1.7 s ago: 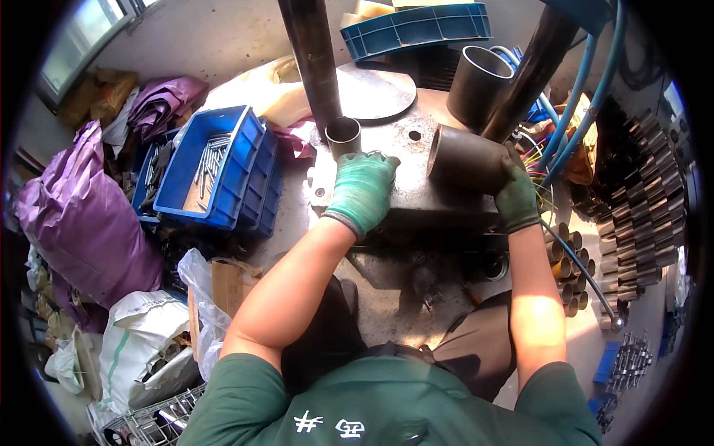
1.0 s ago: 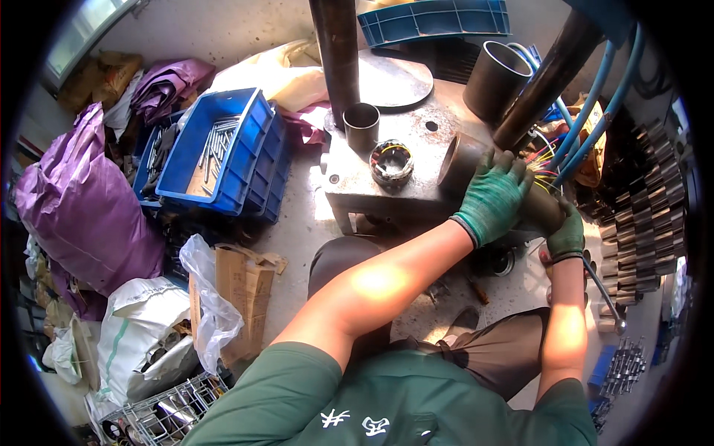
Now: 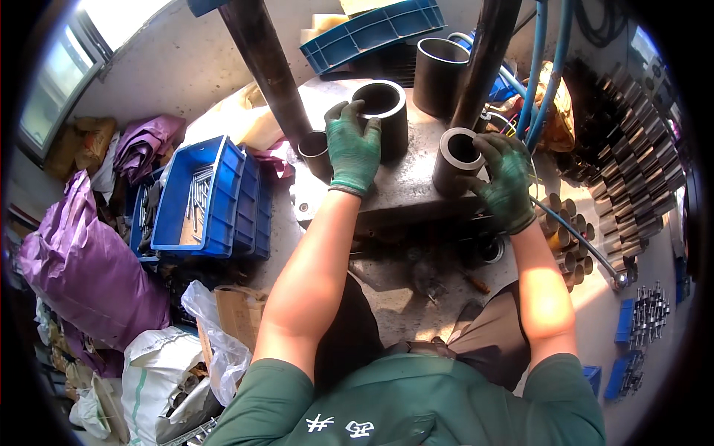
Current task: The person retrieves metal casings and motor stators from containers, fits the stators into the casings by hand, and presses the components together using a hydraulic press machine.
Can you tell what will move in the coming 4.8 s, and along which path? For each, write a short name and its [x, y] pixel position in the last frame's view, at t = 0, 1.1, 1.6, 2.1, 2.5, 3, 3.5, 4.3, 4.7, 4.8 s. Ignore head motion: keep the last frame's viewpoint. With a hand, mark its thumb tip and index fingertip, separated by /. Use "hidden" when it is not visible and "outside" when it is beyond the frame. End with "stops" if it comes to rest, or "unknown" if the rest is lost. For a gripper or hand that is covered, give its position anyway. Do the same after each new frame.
narrow thick-walled steel sleeve: [457, 161] [451, 147] stops
bare wound motor stator: hidden [427, 190] [460, 224] [547, 290] [493, 420] [482, 410] [486, 394] hidden hidden hidden
left hand: [373, 120]/[362, 102] [411, 203]/[418, 187] [441, 245]/[463, 231] [423, 224]/[439, 214] [418, 246]/[429, 239] [395, 246]/[399, 243] [384, 248]/[390, 243] [372, 218]/[374, 197] [180, 334]/[168, 320] [141, 361]/[132, 352]
right hand: [469, 175]/[478, 140] [467, 180]/[453, 193] [463, 215]/[451, 208] [546, 291]/[550, 287] [495, 420]/[499, 417] [485, 411]/[490, 413] [484, 396]/[488, 389] [458, 303]/[461, 295] [406, 278]/[404, 269] [405, 277]/[403, 268]

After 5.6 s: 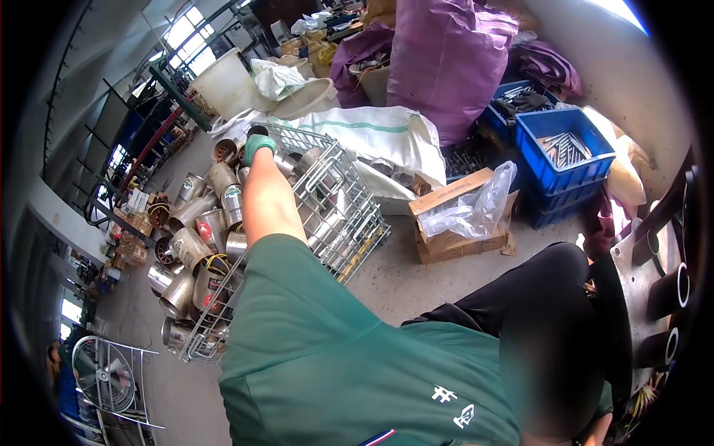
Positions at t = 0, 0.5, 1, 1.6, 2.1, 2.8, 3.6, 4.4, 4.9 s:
shiny steel motor casing: [258, 136] [421, 24] [643, 357] [628, 392] [632, 386] hidden hidden hidden hidden
left hand: [269, 138]/[264, 139] outside/[391, 3] [649, 316]/[651, 334] [631, 364]/[639, 360] [615, 403]/[655, 358] [666, 335]/[670, 328] [651, 363]/[652, 358] [638, 382]/[643, 373] [636, 381]/[643, 372]
right hand: [575, 376]/[576, 371] [596, 359]/[620, 327] [634, 377]/[640, 355] unknown

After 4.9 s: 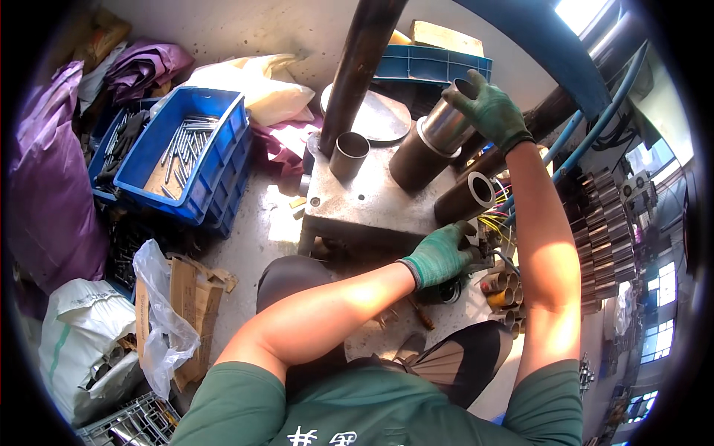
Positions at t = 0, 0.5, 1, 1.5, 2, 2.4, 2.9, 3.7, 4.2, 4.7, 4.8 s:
narrow thick-walled steel sleeve: [464, 198] [469, 193] [446, 208] [468, 133] [501, 71] [498, 74] [493, 74] [505, 93] stops
small thin-walled steel tube: [348, 156] [348, 156] [348, 156] [348, 156] [348, 156] [348, 156] [348, 156] [402, 116] [507, 21] [499, 30] [497, 32]
press lever with ball knob: [509, 263] [534, 286] [551, 279] [553, 245] [552, 250] [555, 258] [544, 282] [559, 277] [553, 270] [515, 297] [516, 299]
left hand: [475, 253]/[470, 231] [469, 222]/[447, 170] [449, 226]/[434, 191] [448, 154]/[429, 101] [485, 74]/[467, 40] [488, 79]/[457, 45] [466, 80]/[433, 43] [407, 128]/[383, 93] [509, 38]/[493, 12] [506, 59]/[465, 26] [504, 59]/[463, 26]
right hand: [451, 97]/[475, 80] [554, 307]/[557, 295] [578, 277]/[583, 269] [584, 198]/[588, 202] [585, 210]/[585, 211] [584, 225]/[584, 226] [563, 295]/[567, 280] [592, 264]/[595, 258] [575, 254]/[584, 240] [509, 352]/[509, 351] [510, 350]/[512, 352]

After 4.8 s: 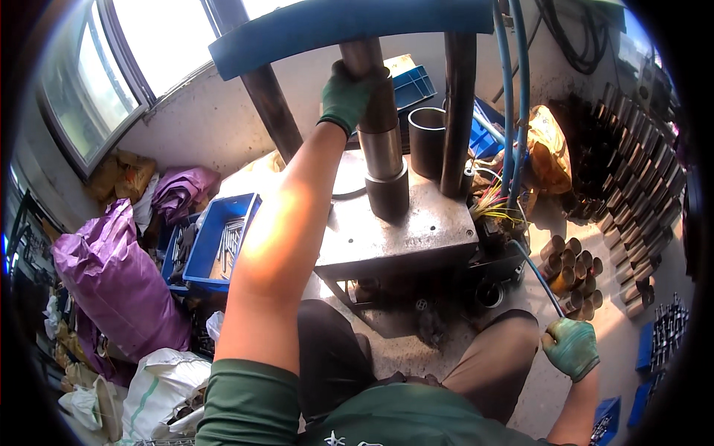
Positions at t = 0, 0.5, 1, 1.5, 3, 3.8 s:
small thin-walled steel tube: [363, 58] [368, 69] [368, 70] [370, 78] [373, 102] [378, 110]
press lever with ball knob: [539, 279] [536, 276] [537, 276] [537, 276] [536, 276] [550, 217]
left hand: [386, 72]/[351, 68] [390, 85]/[356, 78] [391, 85]/[360, 77] [395, 90]/[361, 81] [396, 115]/[364, 103] [398, 118]/[371, 107]
right hand: [546, 337]/[551, 338] [551, 332]/[557, 337] [551, 333]/[559, 337] [552, 331]/[560, 337] [550, 332]/[559, 337] [583, 158]/[579, 144]

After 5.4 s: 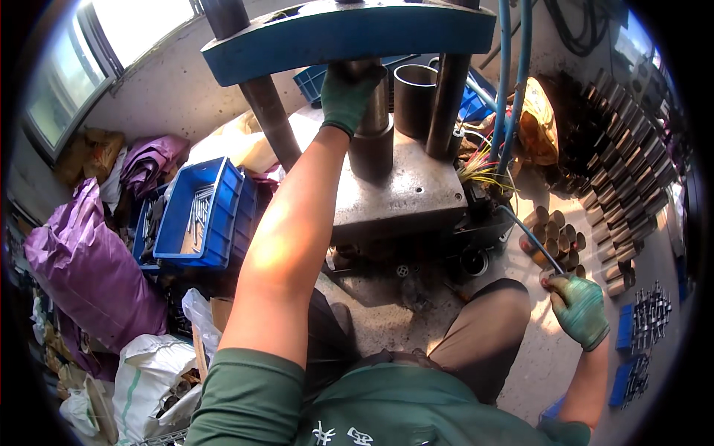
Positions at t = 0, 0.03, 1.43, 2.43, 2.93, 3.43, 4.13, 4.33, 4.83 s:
shiny steel motor casing: [374, 109] [374, 109] [374, 109] [374, 109] [374, 109] [374, 109] [371, 105] [369, 100] [384, 70]
press lever with ball knob: [533, 240] [533, 240] [535, 242] [545, 182] [546, 175] [547, 176] [545, 181] [547, 189] [553, 238]
left hand: [387, 72]/[354, 53] [386, 72]/[353, 54] [386, 73]/[365, 60] [386, 72]/[361, 57] [383, 88]/[365, 52] [381, 78]/[368, 77] [373, 87]/[371, 76] [379, 83]/[377, 76] [378, 66]/[390, 46]
right hand: [553, 302]/[551, 293] [552, 302]/[551, 294] [555, 298]/[551, 289] [567, 112]/[579, 98] [571, 105]/[573, 106] [571, 106]/[578, 116] [576, 117]/[580, 122] [581, 135]/[584, 138] [491, 260]/[491, 242]

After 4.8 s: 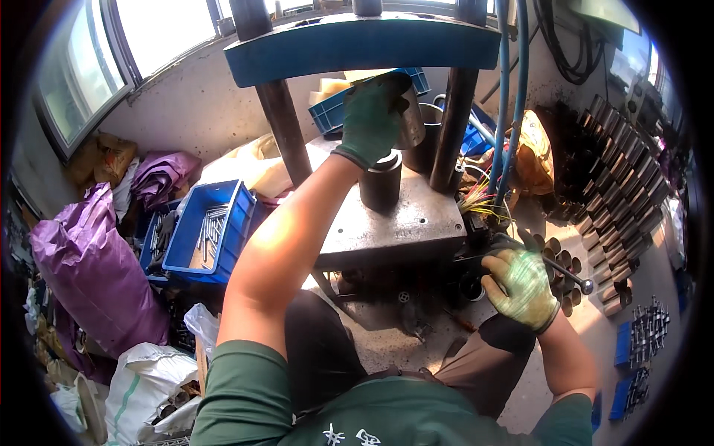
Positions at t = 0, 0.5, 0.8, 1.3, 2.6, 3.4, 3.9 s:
wide thick-walled steel sleeve: [380, 184] [380, 184] [380, 184] [380, 184] [380, 184] [382, 177] [396, 190]
narrow thick-walled steel sleeve: [384, 161] [384, 161] [384, 161] [384, 161] [384, 161] [379, 150] [424, 172]
shiny steel motor casing: [402, 111] [331, 201] [334, 201] [286, 181] hidden hidden hidden
left hand: [396, 107]/[407, 89] [340, 199]/[337, 197] [345, 200]/[342, 197] [264, 187]/[266, 186] [188, 204]/[193, 200] [373, 194]/[369, 186] [370, 196]/[361, 186]
right hand: [490, 281]/[490, 265] [447, 312]/[440, 299] [448, 309]/[443, 300] [458, 304]/[454, 293] [449, 301]/[444, 292] [370, 166]/[368, 140] [408, 173]/[425, 146]

